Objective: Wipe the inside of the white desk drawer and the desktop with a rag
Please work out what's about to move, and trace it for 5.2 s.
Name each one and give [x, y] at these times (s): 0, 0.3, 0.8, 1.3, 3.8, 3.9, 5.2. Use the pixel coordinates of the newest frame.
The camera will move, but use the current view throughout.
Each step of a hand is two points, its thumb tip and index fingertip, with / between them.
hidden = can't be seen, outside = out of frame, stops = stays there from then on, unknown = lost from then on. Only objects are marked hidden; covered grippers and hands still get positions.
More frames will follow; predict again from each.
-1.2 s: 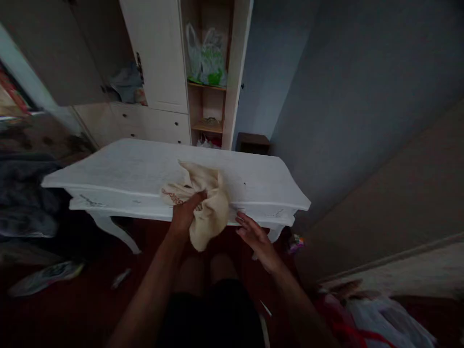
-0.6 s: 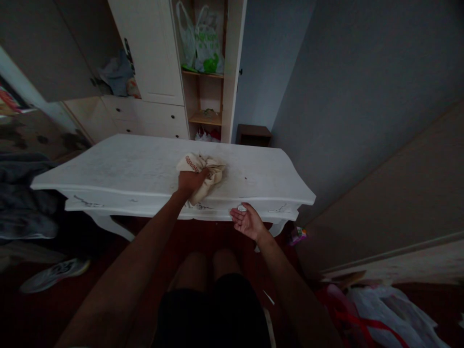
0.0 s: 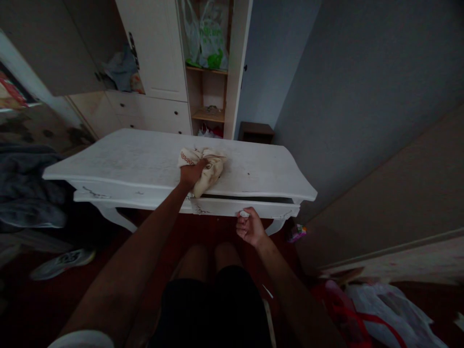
cream cloth rag: [206, 169] [205, 168] [204, 169] [204, 169] [241, 211] [248, 214] [263, 237]
white desk drawer: [245, 206] [246, 215] [244, 238] [243, 241] [246, 244] [244, 244] [238, 237]
left hand: [205, 160]/[204, 161] [205, 160]/[203, 163] [204, 159]/[202, 160] [203, 159]/[200, 157] [252, 209]/[251, 203] [263, 208]/[261, 204] [295, 269]/[290, 260]
right hand: [242, 210]/[240, 214] [245, 230]/[240, 236] [240, 279]/[235, 288] [240, 284]/[236, 292] [233, 293]/[230, 286] [231, 289]/[228, 288] [242, 291]/[232, 301]

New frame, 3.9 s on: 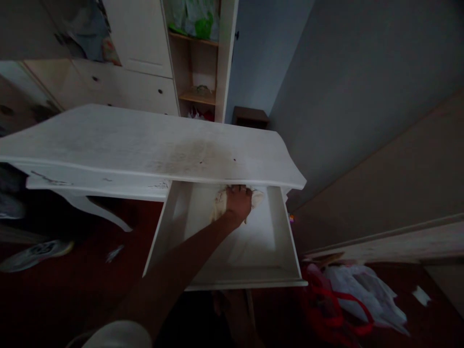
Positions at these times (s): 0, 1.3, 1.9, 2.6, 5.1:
cream cloth rag: [233, 203] [247, 227] stops
white desk drawer: [226, 235] [218, 228] stops
left hand: [249, 197]/[248, 192] [278, 258]/[273, 249] [278, 259]/[269, 246] [279, 262]/[281, 267] [271, 262]/[271, 266]
right hand: [211, 281]/[208, 279] [221, 283]/[210, 293] [221, 284]/[209, 294] [221, 284]/[211, 293] [221, 282]/[214, 289]

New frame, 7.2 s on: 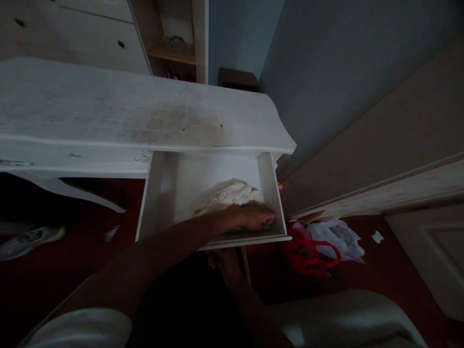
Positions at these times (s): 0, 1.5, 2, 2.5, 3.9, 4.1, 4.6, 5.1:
cream cloth rag: [233, 196] [233, 173] [235, 170] [234, 176] [257, 217] [262, 222] [261, 209] [244, 186]
left hand: [260, 225]/[268, 226] [249, 173]/[247, 157] [256, 163]/[257, 160] [253, 178]/[257, 171] [266, 220]/[273, 200] [270, 228]/[281, 215] [278, 210]/[286, 199] [253, 177]/[257, 165]
right hand: [215, 244]/[207, 252] [212, 242]/[206, 247] [207, 243]/[206, 236] [207, 241]/[206, 232] [214, 245]/[208, 248] [214, 245]/[208, 251] [214, 244]/[209, 251] [213, 245]/[207, 246]

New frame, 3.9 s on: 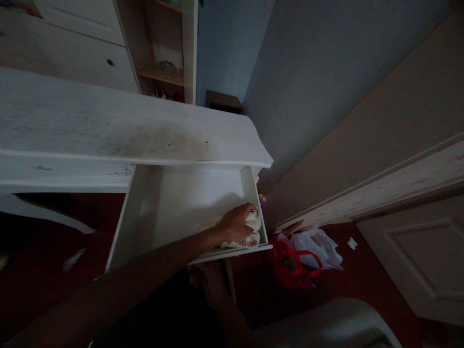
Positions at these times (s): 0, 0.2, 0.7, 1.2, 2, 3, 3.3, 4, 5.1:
cream cloth rag: [241, 229] [245, 233] [244, 221] [228, 199] [225, 225] [181, 230] [176, 235] [168, 196] [143, 194]
white desk drawer: [190, 215] [190, 216] [189, 215] [190, 216] [191, 214] [202, 211] [205, 212] [207, 219] [207, 219]
left hand: [249, 231]/[255, 212] [253, 239]/[263, 225] [260, 220]/[267, 210] [236, 189]/[240, 179] [239, 234]/[247, 233] [199, 236]/[203, 225] [168, 244]/[184, 231] [163, 186]/[176, 185] [127, 194]/[136, 174]

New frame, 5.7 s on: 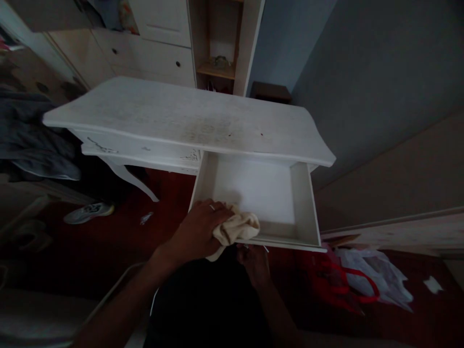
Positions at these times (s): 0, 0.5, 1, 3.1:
cream cloth rag: [233, 229] [274, 230] [305, 218] [273, 196]
white desk drawer: [254, 200] [250, 199] [246, 198] [241, 206]
left hand: [221, 233]/[235, 217] [306, 248]/[306, 246] [311, 216]/[323, 209] [286, 175]/[285, 175]

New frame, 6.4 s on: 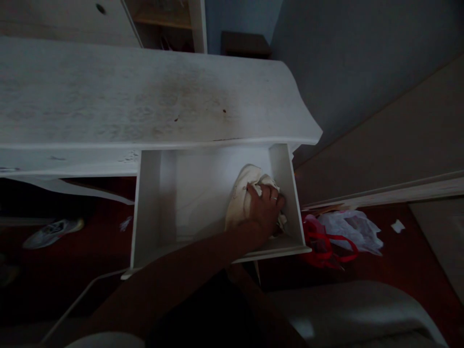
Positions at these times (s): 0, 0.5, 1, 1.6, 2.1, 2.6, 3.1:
cream cloth rag: [250, 196] [228, 200] [189, 206] [202, 173] [233, 170] [215, 171] [256, 171]
left hand: [280, 220]/[279, 197] [248, 218]/[255, 202] [196, 217]/[196, 190] [212, 179]/[215, 161] [239, 178]/[245, 161] [223, 167]/[217, 150] [254, 160]/[251, 146]

